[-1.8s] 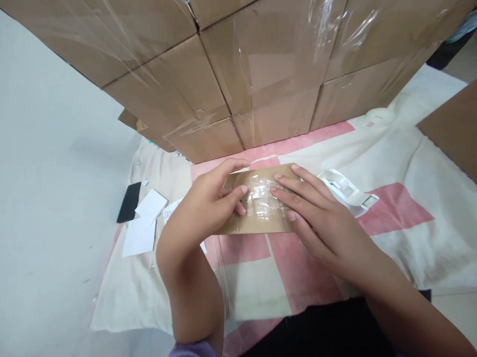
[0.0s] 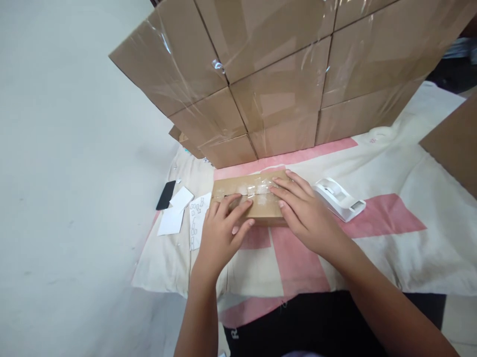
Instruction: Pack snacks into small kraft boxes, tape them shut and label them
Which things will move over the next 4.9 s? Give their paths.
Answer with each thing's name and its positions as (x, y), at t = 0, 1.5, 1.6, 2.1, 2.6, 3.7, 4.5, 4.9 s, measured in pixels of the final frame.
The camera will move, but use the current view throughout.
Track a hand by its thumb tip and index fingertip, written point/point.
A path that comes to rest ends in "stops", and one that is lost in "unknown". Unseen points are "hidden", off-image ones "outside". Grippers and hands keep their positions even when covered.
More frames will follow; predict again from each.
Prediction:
white label sheet: (198, 218) (198, 218) (198, 218) (201, 221) (203, 219) (211, 222) (212, 220) (215, 220)
left hand: (249, 218)/(251, 203) (189, 232)/(194, 221) (190, 231)/(195, 222) (192, 231)/(194, 228) (193, 227)/(195, 226) (199, 227)/(203, 227) stops

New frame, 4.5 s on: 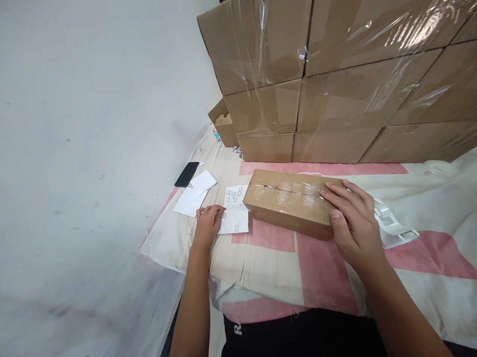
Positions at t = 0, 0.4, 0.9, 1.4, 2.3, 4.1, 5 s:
small kraft box: (295, 201) (294, 201) (294, 201) (294, 201) (276, 196) (287, 204) (287, 203)
small white label sticker: hidden (224, 210) (233, 221) (324, 256) (326, 229) (325, 233) (323, 232)
left hand: (219, 211)/(223, 212) (218, 211)/(222, 212) (231, 222)/(223, 213) (313, 258)/(330, 254) (261, 176)/(253, 164) (262, 190)/(261, 179) (262, 190)/(262, 180)
right hand: (332, 211)/(320, 194) (333, 211)/(320, 194) (340, 228)/(352, 210) (332, 262)/(328, 261) (330, 234)/(325, 233) (335, 230)/(333, 207) (327, 238)/(335, 206)

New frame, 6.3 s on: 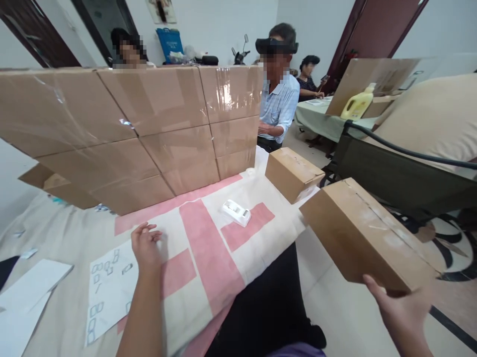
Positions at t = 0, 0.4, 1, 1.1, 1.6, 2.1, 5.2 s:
small kraft box: hidden hidden (331, 205) (322, 196) (288, 167) (272, 165) (273, 163)
small kraft box: (60, 186) (60, 186) (60, 186) (60, 186) (60, 186) (60, 186) (216, 252)
left hand: (149, 230)/(146, 227) (153, 229)/(149, 226) (162, 229)/(158, 223) (162, 229)/(158, 223) (165, 225)/(162, 221) (37, 269)/(42, 264) (170, 229)/(167, 221)

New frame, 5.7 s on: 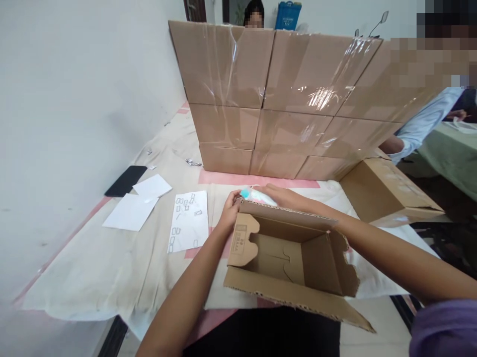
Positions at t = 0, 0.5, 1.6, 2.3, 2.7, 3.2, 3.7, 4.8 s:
small kraft box: (291, 256) (293, 251) (289, 257) (290, 253) (290, 256) (285, 245) (285, 235) (258, 212)
pink and white snack pack: (257, 197) (425, 168) (268, 249) (284, 256) hidden hidden hidden hidden
white tape dispenser: hidden hidden hidden hidden hidden hidden (314, 225) (301, 216)
left hand: (245, 199)/(242, 193) (247, 202)/(248, 199) (245, 212)/(248, 207) (249, 214)/(259, 203) (248, 218)/(255, 208) (253, 227)/(256, 226) (275, 256)/(279, 224) (334, 257)/(335, 229)

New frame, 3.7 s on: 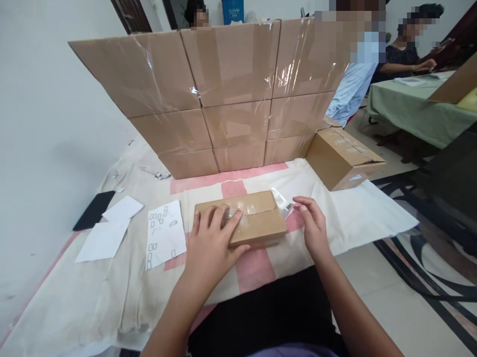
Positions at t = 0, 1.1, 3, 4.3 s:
small kraft box: (242, 220) (214, 206) stops
white tape dispenser: (283, 203) (273, 199) (284, 205) (283, 203)
left hand: (242, 241)/(240, 211) (301, 228)/(298, 202) (293, 211)/(276, 186) (296, 210)/(277, 187)
right hand: (299, 206)/(292, 202) (280, 200)/(287, 204) (287, 209)/(295, 219) (297, 204)/(297, 217)

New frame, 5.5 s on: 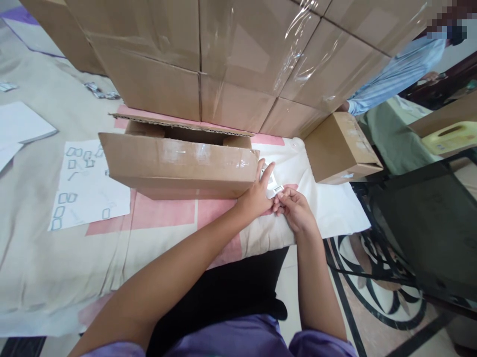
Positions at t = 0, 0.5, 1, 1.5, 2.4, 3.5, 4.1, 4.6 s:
small kraft box: (183, 161) (183, 161) (183, 161) (183, 161) (208, 153) (204, 160) stops
strip of clear tape: hidden (285, 195) (288, 192) (292, 193) (171, 141) (193, 143) (186, 144) (186, 144)
left hand: (280, 194)/(273, 164) (280, 193)/(273, 165) (278, 195)/(282, 177) (288, 203)/(287, 205) (121, 149)/(114, 155) (147, 127)/(144, 130) (49, 190)/(61, 181) (62, 202)/(73, 198)
right hand: (278, 194)/(284, 202) (281, 196)/(289, 205) (284, 196)/(288, 195) (286, 197)/(293, 188) (234, 170)/(223, 153) stops

